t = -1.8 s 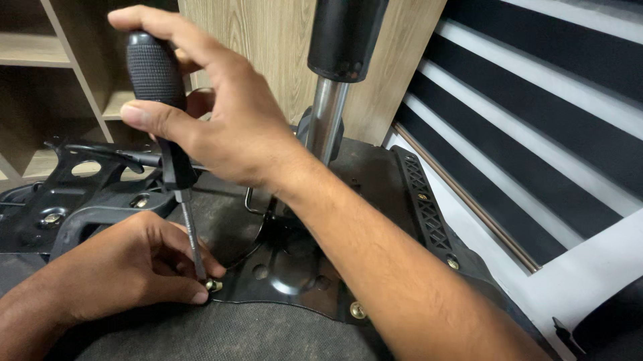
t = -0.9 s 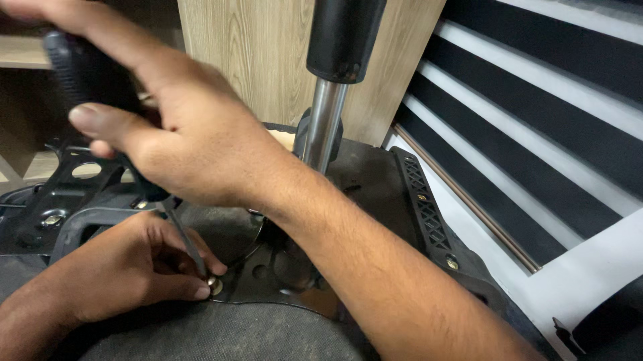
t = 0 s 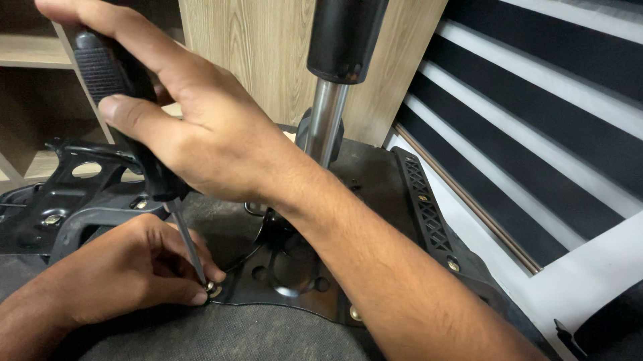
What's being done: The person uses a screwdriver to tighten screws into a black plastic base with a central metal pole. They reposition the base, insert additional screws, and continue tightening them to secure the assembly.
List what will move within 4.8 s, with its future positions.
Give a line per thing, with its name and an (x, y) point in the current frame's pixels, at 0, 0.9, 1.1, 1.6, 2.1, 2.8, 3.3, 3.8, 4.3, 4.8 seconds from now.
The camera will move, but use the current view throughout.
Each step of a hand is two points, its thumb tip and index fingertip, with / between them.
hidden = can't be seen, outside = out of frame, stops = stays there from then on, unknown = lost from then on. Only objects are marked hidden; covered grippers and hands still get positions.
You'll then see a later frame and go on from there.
black-handled screwdriver: (144, 152) (122, 134) (138, 163) (155, 157) (177, 148) (195, 155) (207, 134) (192, 146) (187, 145) (183, 146)
left hand: (209, 299)/(223, 283) (225, 293)/(219, 281) (220, 292)/(218, 278) (226, 290)/(219, 285) (240, 285)/(230, 276) (238, 285)/(233, 278) (232, 294)/(231, 274) (222, 302)/(225, 282) (227, 296)/(226, 281) (232, 289)/(228, 284)
right hand: (114, 151)/(108, 60) (76, 147)/(53, 59) (80, 143)/(59, 59) (108, 121)/(87, 40) (150, 116)/(113, 43) (132, 124)/(139, 61) (162, 88)/(181, 20) (168, 106)/(158, 26) (182, 100)/(164, 12) (176, 101)/(162, 19)

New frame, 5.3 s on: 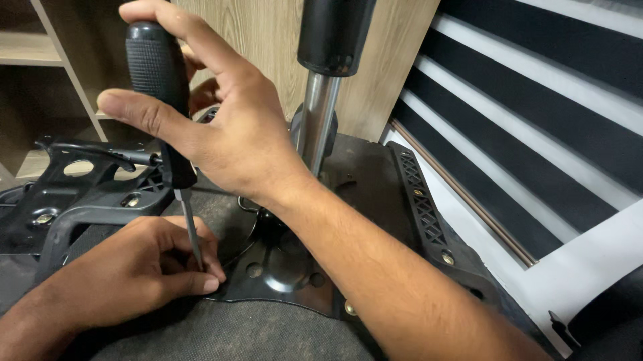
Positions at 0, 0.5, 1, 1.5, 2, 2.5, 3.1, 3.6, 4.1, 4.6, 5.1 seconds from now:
black-handled screwdriver: (174, 152) (182, 154) (189, 155) (154, 132) (153, 130) (159, 151) (160, 152) (171, 153) (158, 152) (151, 154) (151, 155)
left hand: (223, 288)/(218, 284) (220, 294)/(218, 279) (213, 295)/(213, 285) (221, 286)/(210, 285) (216, 287)/(215, 277) (211, 290)/(217, 276) (203, 275)/(209, 269) (196, 288)/(205, 281) (192, 290)/(207, 278) (205, 291)/(214, 277) (212, 294)/(217, 277)
right hand: (118, 119)/(136, 40) (136, 115)/(145, 31) (135, 113)/(153, 29) (99, 145)/(110, 48) (88, 152)/(96, 49) (106, 142)/(112, 45) (111, 108)/(121, 25) (115, 112)/(133, 26) (94, 127)/(110, 23) (107, 121)/(108, 25) (88, 133)/(87, 16)

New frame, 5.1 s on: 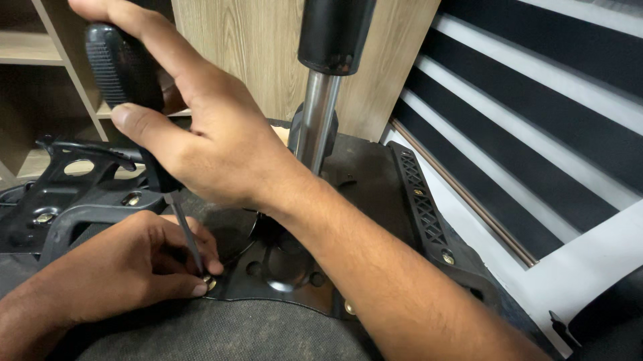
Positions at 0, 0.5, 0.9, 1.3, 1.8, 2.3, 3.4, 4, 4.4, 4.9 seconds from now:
black-handled screwdriver: (151, 155) (168, 153) (158, 159) (146, 147) (172, 152) (175, 155) (168, 159) (166, 147) (179, 152) (175, 152)
right hand: (87, 134)/(86, 15) (115, 119)/(118, 28) (102, 137)/(99, 28) (97, 140)/(93, 32) (107, 126)/(115, 35) (119, 115)/(126, 30) (111, 110)/(110, 26) (117, 93)/(107, 22) (118, 97)/(124, 27) (109, 107)/(118, 49)

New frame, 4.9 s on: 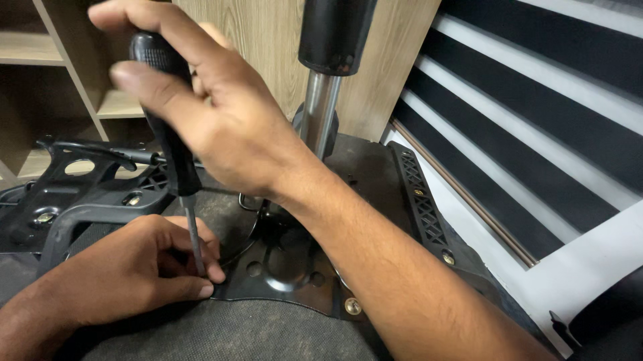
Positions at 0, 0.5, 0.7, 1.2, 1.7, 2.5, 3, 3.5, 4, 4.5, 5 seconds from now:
black-handled screwdriver: (176, 152) (172, 155) (161, 152) (164, 153) (158, 153) (168, 167) (169, 163) (159, 164) (156, 154) (163, 162) (171, 165)
right hand: (111, 107)/(120, 51) (117, 93)/(111, 46) (116, 107)/(111, 57) (98, 121)/(96, 47) (124, 120)/(90, 37) (104, 130)/(94, 43) (105, 132)/(91, 39) (98, 141)/(74, 38) (99, 139)/(91, 45) (107, 123)/(95, 38) (105, 136)/(108, 55)

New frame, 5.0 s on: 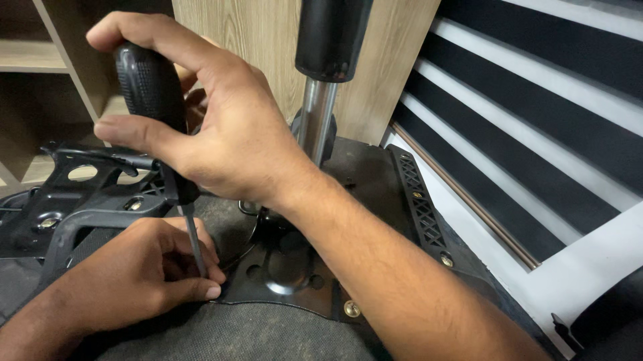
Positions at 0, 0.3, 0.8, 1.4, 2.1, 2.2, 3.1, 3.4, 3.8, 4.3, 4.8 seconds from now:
black-handled screwdriver: (174, 168) (167, 160) (189, 167) (172, 165) (161, 171) (164, 172) (167, 172) (139, 140) (165, 166) (173, 169) (186, 163)
left hand: (225, 296)/(216, 287) (225, 295)/(220, 286) (224, 299)/(221, 290) (200, 292)/(216, 280) (211, 298)/(220, 285) (208, 295)/(218, 285) (213, 297)/(214, 286) (211, 294)/(218, 281) (213, 292)/(217, 280) (209, 300)/(221, 289) (211, 297)/(221, 288)
right hand: (110, 140)/(113, 62) (112, 140)/(96, 63) (123, 139)/(134, 71) (131, 146)/(107, 63) (117, 171)/(102, 82) (105, 168)/(92, 75) (122, 172)/(94, 71) (90, 155)/(65, 55) (119, 146)/(93, 60) (116, 135)/(110, 56) (139, 151)/(125, 66)

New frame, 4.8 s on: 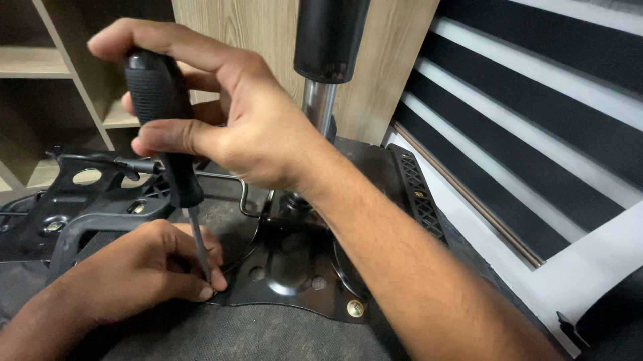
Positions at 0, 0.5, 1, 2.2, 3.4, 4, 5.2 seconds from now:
black-handled screwdriver: (178, 166) (169, 170) (165, 173) (170, 163) (167, 169) (191, 163) (179, 166)
left hand: (209, 299)/(219, 290) (208, 292)/(217, 283) (201, 283)/(207, 290) (205, 291)/(213, 289) stops
right hand: (130, 155)/(112, 71) (102, 151)/(93, 55) (129, 120)/(97, 53) (79, 30)/(69, 84) (101, 40)/(78, 82) (164, 35)/(163, 82) (132, 33)/(146, 96)

